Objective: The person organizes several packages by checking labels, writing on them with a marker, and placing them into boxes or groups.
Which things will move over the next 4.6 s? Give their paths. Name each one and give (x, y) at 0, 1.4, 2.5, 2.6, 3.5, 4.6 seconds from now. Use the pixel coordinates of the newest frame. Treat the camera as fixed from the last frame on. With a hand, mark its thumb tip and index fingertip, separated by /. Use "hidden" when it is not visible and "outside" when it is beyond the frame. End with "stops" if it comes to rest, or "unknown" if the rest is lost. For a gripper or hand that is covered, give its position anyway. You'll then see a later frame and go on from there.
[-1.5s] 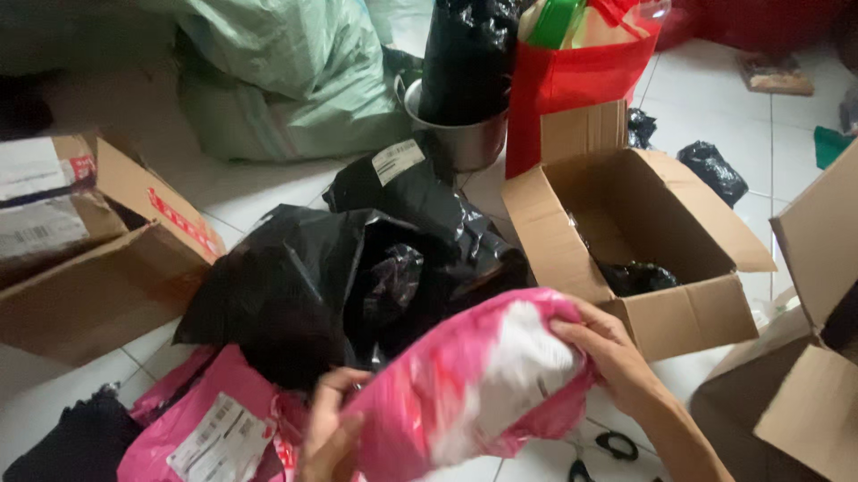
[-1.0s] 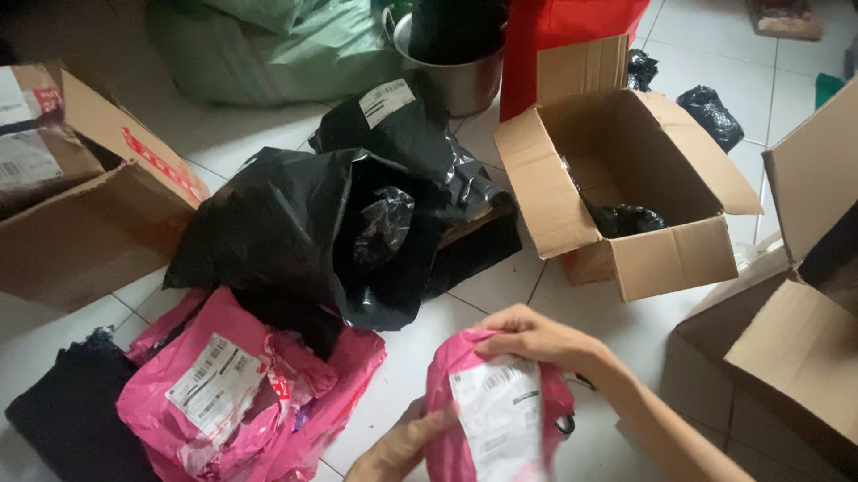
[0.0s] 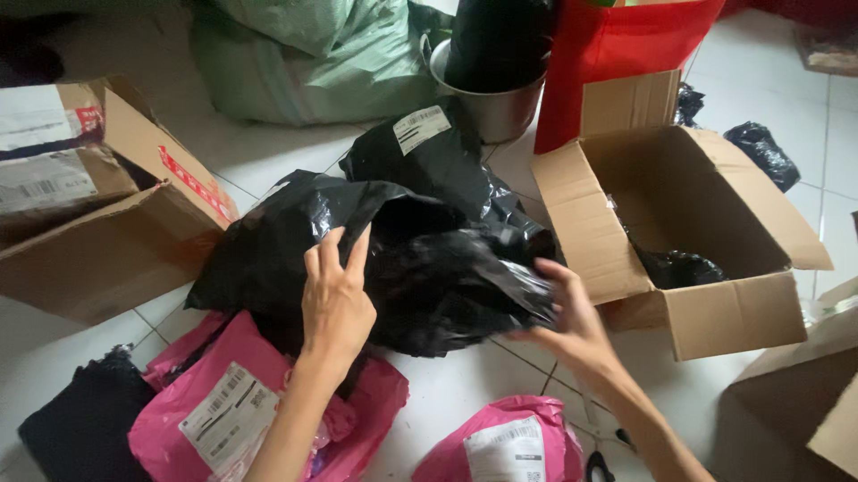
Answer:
small black mailer bag with label: (469, 281) (516, 433) (493, 408) (481, 413) stops
black marker: hidden outside outside outside outside (594, 384)
large black plastic bag: (315, 261) (336, 278) stops
left hand: (348, 282)/(365, 224) (418, 423)/(416, 357) (455, 437)/(442, 385) (504, 472)/(481, 389) outside/(563, 466) (473, 426)/(444, 397)
right hand: (522, 333)/(540, 268) (597, 418)/(542, 371) (499, 469)/(483, 386) (499, 462)/(481, 383) outside (574, 379)/(572, 369)

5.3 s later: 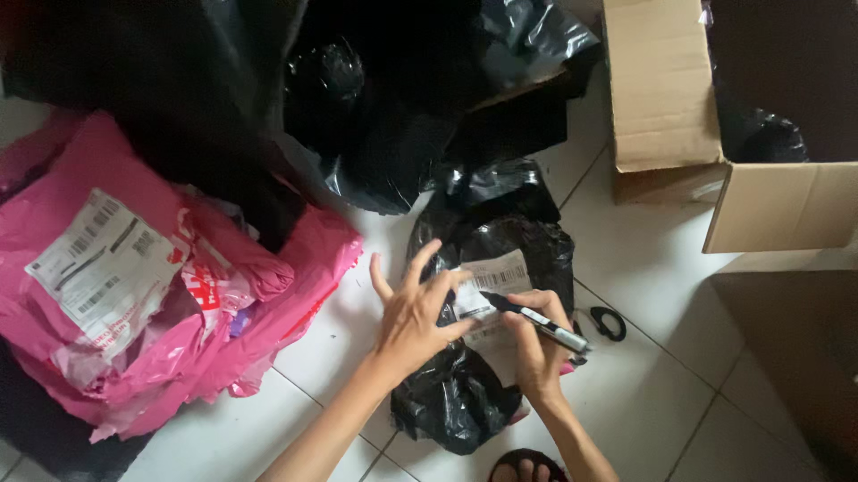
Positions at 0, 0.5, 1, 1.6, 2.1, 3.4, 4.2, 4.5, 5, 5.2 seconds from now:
black marker: (539, 323) (519, 332) (517, 334) (511, 340) (510, 341) (520, 339) (506, 344) (522, 344) (523, 341) (533, 354)
right hand: (511, 315)/(513, 304) (489, 319)/(496, 308) (488, 317)/(499, 307) (482, 327)/(492, 313) (482, 324)/(493, 312) (492, 319)/(502, 312) (478, 330)/(488, 317) (491, 321)/(501, 310) (494, 317)/(506, 311) (503, 327)/(519, 312)

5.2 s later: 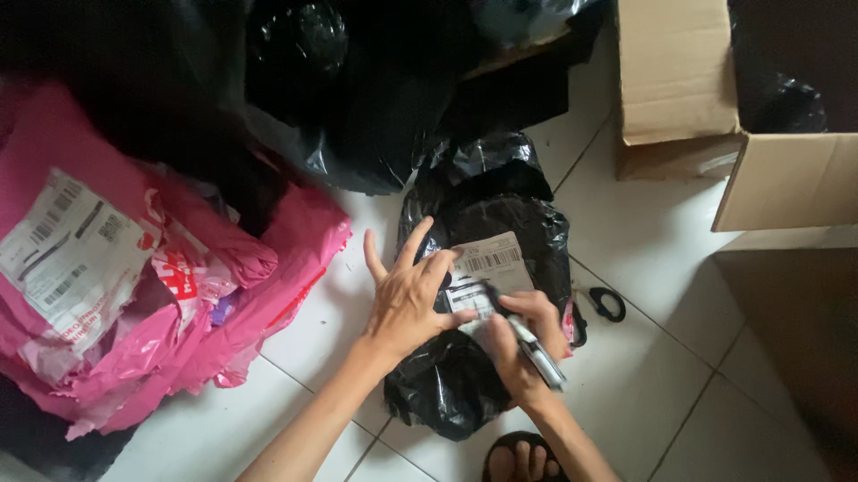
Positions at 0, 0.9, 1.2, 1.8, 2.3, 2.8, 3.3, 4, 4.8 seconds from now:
small pink mailer bag with label: (568, 329) (568, 329) (568, 329) (495, 349) stops
small black mailer bag with label: (477, 285) (247, 336) (276, 338) stops
black marker: (528, 343) (626, 378) (575, 370) (584, 357) (566, 358) (525, 354) (514, 360) (513, 368) (536, 364)
black marker cap: hidden (5, 314) outside (463, 329) (457, 320) (454, 326) stops
left hand: (480, 316)/(454, 255) (144, 318)/(58, 297) (117, 387)/(8, 417) (476, 359)/(478, 319) (469, 351)/(466, 309) (478, 352)/(459, 308) (474, 355)/(464, 301) (477, 359)/(463, 301) (473, 361)/(459, 313)
right hand: (497, 314)/(513, 299) (592, 352)/(609, 322) (543, 359)/(550, 331) (554, 345)/(554, 326) (538, 355)/(533, 336) (494, 345)/(496, 327) (484, 349)/(486, 330) (482, 358)/(483, 341) (505, 348)/(509, 333)

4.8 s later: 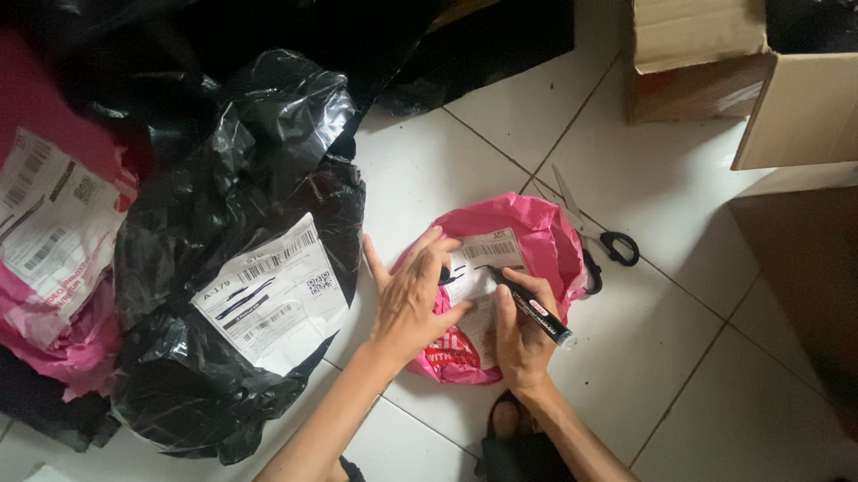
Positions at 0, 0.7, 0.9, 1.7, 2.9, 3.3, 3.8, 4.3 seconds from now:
small pink mailer bag with label: (492, 288) (492, 288) (492, 289) (493, 289) (492, 290) (486, 289) (501, 275) (504, 315)
black marker: (532, 308) (522, 308) (513, 308) (516, 313) (517, 315) (497, 295) (461, 345) (685, 358)
left hand: (467, 306)/(451, 256) (465, 305)/(449, 261) (471, 304)/(449, 259) (469, 305)/(449, 264) (473, 308)/(449, 261) (468, 305)/(449, 260) (458, 315)/(443, 310) (479, 326)/(447, 258)
right hand: (501, 292)/(505, 278) (491, 295)/(495, 278) (485, 295)/(490, 280) (485, 297)/(489, 283) (488, 303)/(498, 287) (455, 296)/(466, 278) (475, 336)/(488, 336) (655, 364)/(661, 355)

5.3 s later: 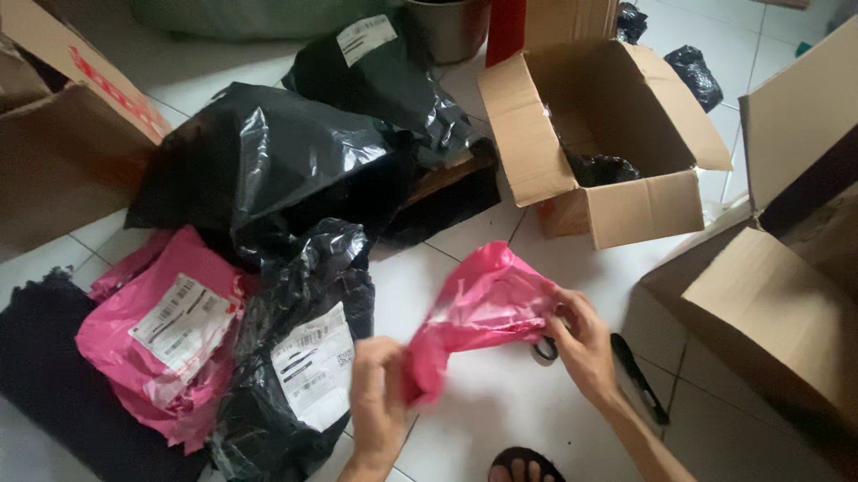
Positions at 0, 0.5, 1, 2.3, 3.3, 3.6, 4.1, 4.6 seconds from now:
small pink mailer bag with label: (476, 311) (469, 367) (487, 339) (384, 278) (389, 298) (383, 323) (369, 314) (216, 377)
small black mailer bag with label: (302, 355) (302, 355) (316, 359) (384, 436) stops
left hand: (405, 357)/(400, 348) (437, 390)/(432, 368) (280, 336)/(275, 317) (279, 305)/(302, 277) (330, 280)/(308, 265) (267, 277)/(283, 280) (236, 295)/(277, 301) (79, 354)/(86, 364)
right hand: (549, 314)/(547, 286) (502, 349)/(503, 336) (526, 313)/(522, 306) (465, 258)/(457, 252) (438, 239)/(406, 243) (448, 218)/(439, 234) (409, 280)/(401, 223) (289, 363)/(277, 280)

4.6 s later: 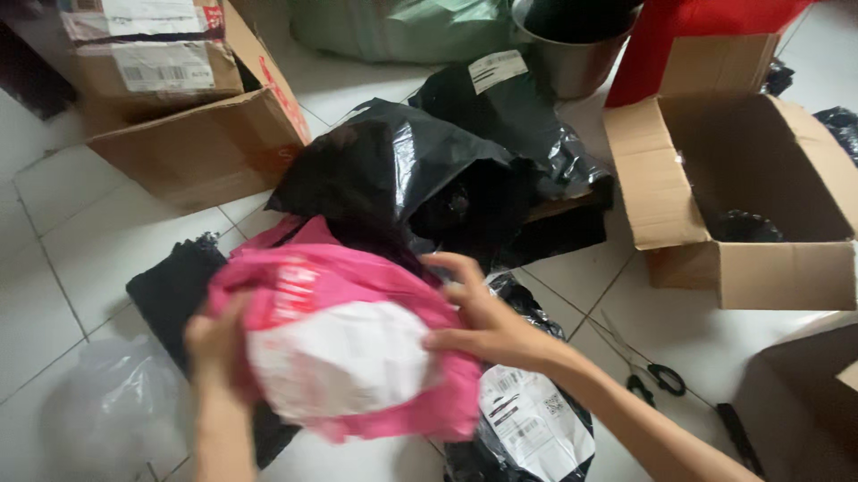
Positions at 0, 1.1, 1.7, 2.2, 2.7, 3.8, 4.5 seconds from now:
small pink mailer bag with label: (346, 345) (282, 316) (295, 316) (295, 316) hidden hidden hidden
small black mailer bag with label: (523, 408) (519, 389) (562, 332) (569, 292) (428, 227) hidden hidden
crinkled black plastic wrap: (741, 228) (741, 228) (741, 228) (741, 228) (741, 228) (715, 231) (766, 57)
left hand: (250, 299)/(251, 309) (362, 321)/(362, 321) (528, 322)/(538, 322) (455, 212)/(469, 172) (420, 212)/(444, 166) (419, 176)/(419, 127) (559, 172)/(555, 184)
right hand: (429, 345)/(424, 269) (546, 387)/(543, 356) (588, 389)/(613, 307) (623, 296)/(601, 268) (417, 184)/(411, 185) (685, 216)/(683, 185) outside

